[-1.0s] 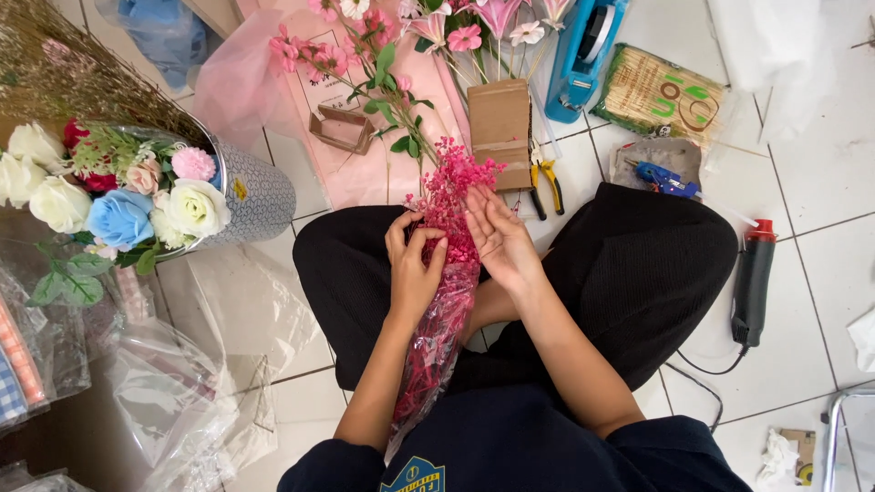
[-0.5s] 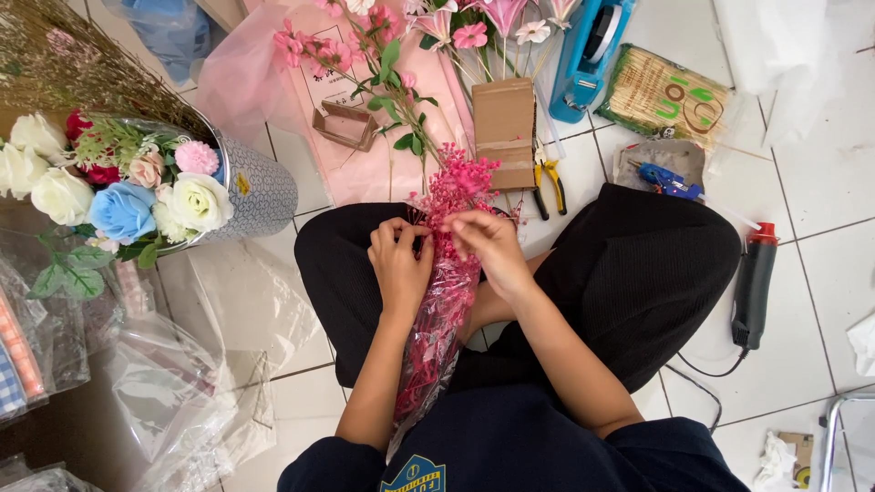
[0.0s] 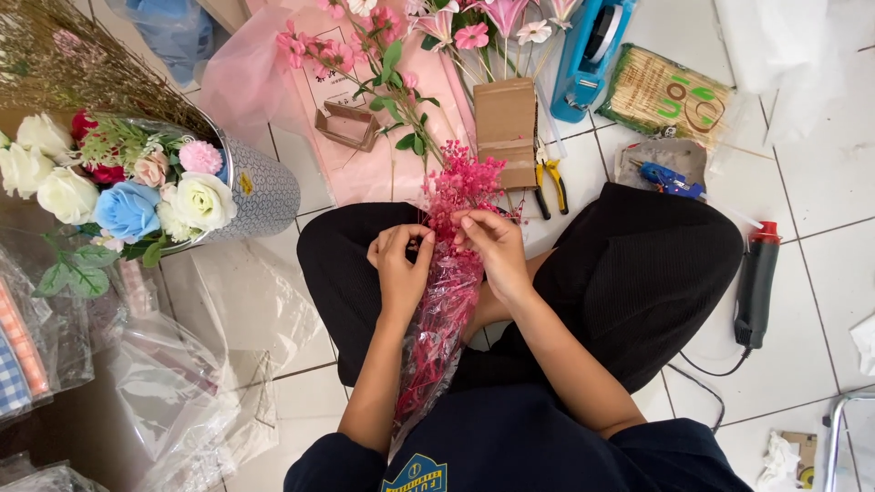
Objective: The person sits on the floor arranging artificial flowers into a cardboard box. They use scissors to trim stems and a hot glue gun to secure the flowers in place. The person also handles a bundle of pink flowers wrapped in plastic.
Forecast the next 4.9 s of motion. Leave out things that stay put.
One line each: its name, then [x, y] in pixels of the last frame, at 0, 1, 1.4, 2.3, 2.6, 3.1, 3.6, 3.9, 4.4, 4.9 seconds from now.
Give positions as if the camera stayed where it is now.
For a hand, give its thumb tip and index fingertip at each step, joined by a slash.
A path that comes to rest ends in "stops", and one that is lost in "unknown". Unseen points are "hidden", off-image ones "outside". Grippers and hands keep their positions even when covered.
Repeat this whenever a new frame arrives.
plastic-wrapped bundle of pink flowers: [447, 273] [450, 275] [449, 274] [446, 273] [445, 273] [444, 274] [444, 275] [444, 276] [446, 274] [419, 268]
left hand: [431, 236]/[430, 237] [440, 237]/[440, 234] [430, 238]/[433, 224] [421, 226]/[423, 224] [426, 227]/[427, 226] [428, 227]/[428, 224] [434, 230]/[430, 226] [427, 226]/[427, 226] [428, 229]/[425, 232] [393, 240]/[392, 245]
right hand: [465, 219]/[457, 215] [474, 213]/[467, 210] [481, 210]/[474, 208] [452, 221]/[448, 214] [439, 222]/[437, 214] [433, 223]/[432, 218] [432, 224]/[433, 218] [432, 225]/[434, 220] [431, 230]/[431, 227] [406, 242]/[401, 237]

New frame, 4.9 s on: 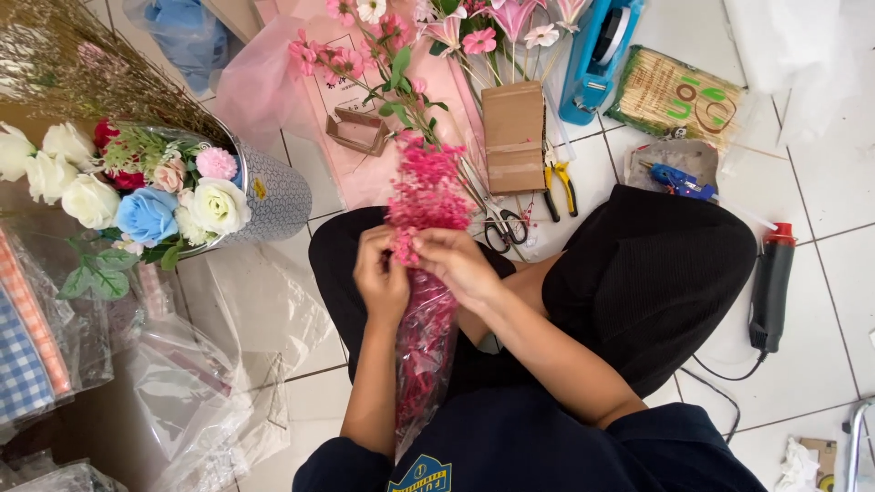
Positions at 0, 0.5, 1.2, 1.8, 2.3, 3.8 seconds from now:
plastic-wrapped bundle of pink flowers: [427, 271] [310, 246] [290, 254] stops
small pink flower sprig: [405, 247] [403, 185] [455, 212] [445, 212] [450, 210] [439, 208]
left hand: [401, 243]/[400, 248] [308, 234]/[299, 230] [455, 239]/[452, 232] stops
right hand: [414, 245]/[409, 240] [385, 226]/[382, 224] [453, 247]/[452, 246] [455, 250]/[454, 246] [456, 249]/[453, 244] [458, 246]/[453, 239]

